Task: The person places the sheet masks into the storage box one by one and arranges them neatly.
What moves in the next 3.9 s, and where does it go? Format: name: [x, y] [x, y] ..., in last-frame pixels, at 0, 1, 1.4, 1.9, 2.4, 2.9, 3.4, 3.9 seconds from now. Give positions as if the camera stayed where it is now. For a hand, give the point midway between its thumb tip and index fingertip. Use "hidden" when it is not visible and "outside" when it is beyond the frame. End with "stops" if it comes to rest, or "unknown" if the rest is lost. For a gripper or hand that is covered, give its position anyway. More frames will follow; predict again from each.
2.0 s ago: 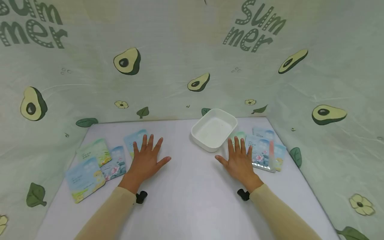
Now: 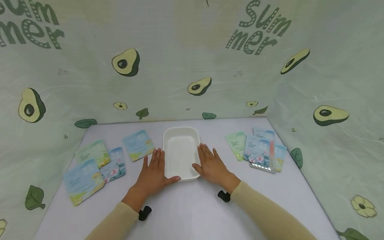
blue lotus sheet mask packet: [257, 151] [257, 151] [257, 151] [255, 149] [231, 151] stops
right hand: [197, 157] [196, 162] [222, 157] [256, 156] [235, 156] [236, 145] [238, 147] [239, 148]

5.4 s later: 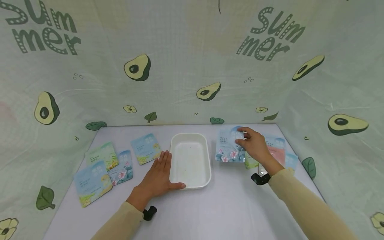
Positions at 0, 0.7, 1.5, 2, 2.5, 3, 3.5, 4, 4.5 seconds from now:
blue lotus sheet mask packet: [230, 145] [188, 151] [187, 157] stops
green floral sheet mask packet: [250, 159] [250, 159] [250, 159] [250, 159] [250, 159] [250, 152] [248, 149] [236, 152] [236, 154]
right hand: [239, 135] [196, 142] [192, 149] [194, 144] [233, 151] [255, 166] [242, 162] [232, 170] [236, 150]

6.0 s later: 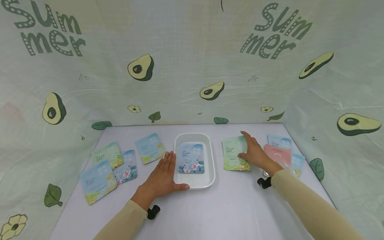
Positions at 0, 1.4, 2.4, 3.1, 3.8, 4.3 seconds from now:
green floral sheet mask packet: [236, 154] [222, 139] [189, 154] [190, 156] stops
right hand: [242, 145] [230, 131] [194, 147] [198, 144] [240, 150] [276, 171]

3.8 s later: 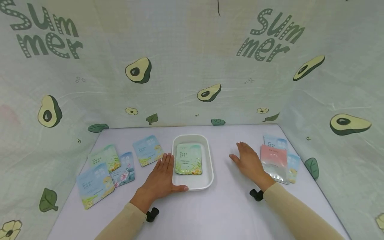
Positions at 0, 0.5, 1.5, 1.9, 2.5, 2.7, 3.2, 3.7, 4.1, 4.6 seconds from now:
pink and silver sheet mask packet: [275, 164] [274, 163] [237, 153] [228, 153] [228, 155] [228, 154] [228, 154] [228, 155] [224, 149] [223, 145]
right hand: [237, 151] [272, 171] [232, 163] [226, 157] [228, 147] [228, 148] [230, 149] [235, 147] [234, 142] [233, 138]

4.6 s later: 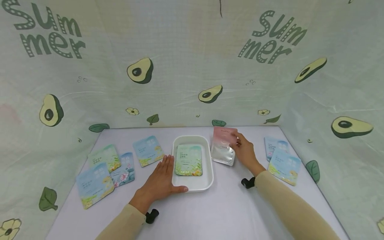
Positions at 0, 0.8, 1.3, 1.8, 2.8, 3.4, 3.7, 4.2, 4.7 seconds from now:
pink and silver sheet mask packet: [224, 146] [224, 141] [217, 138] [192, 155] [189, 159] stops
blue and yellow sheet mask packet: [284, 166] [284, 166] [284, 166] [284, 166] [284, 166] [284, 166] [284, 166] [285, 164] [261, 155]
right hand: [234, 139] [234, 133] [226, 131] [199, 146] [198, 146] [240, 150] [266, 160] [280, 172] [258, 165]

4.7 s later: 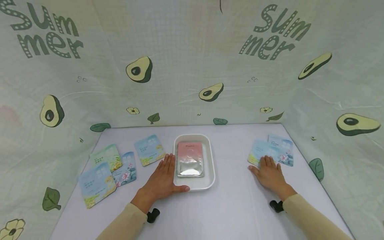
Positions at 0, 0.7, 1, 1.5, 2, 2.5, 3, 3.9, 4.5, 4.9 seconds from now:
blue and yellow sheet mask packet: [263, 154] [235, 158] [236, 158] [235, 157] [235, 159] [234, 159] [232, 156] [227, 145] [211, 142] [193, 151]
right hand: [260, 164] [236, 165] [238, 152] [238, 154] [238, 156] [238, 154] [239, 151] [236, 136] [220, 134] [201, 142]

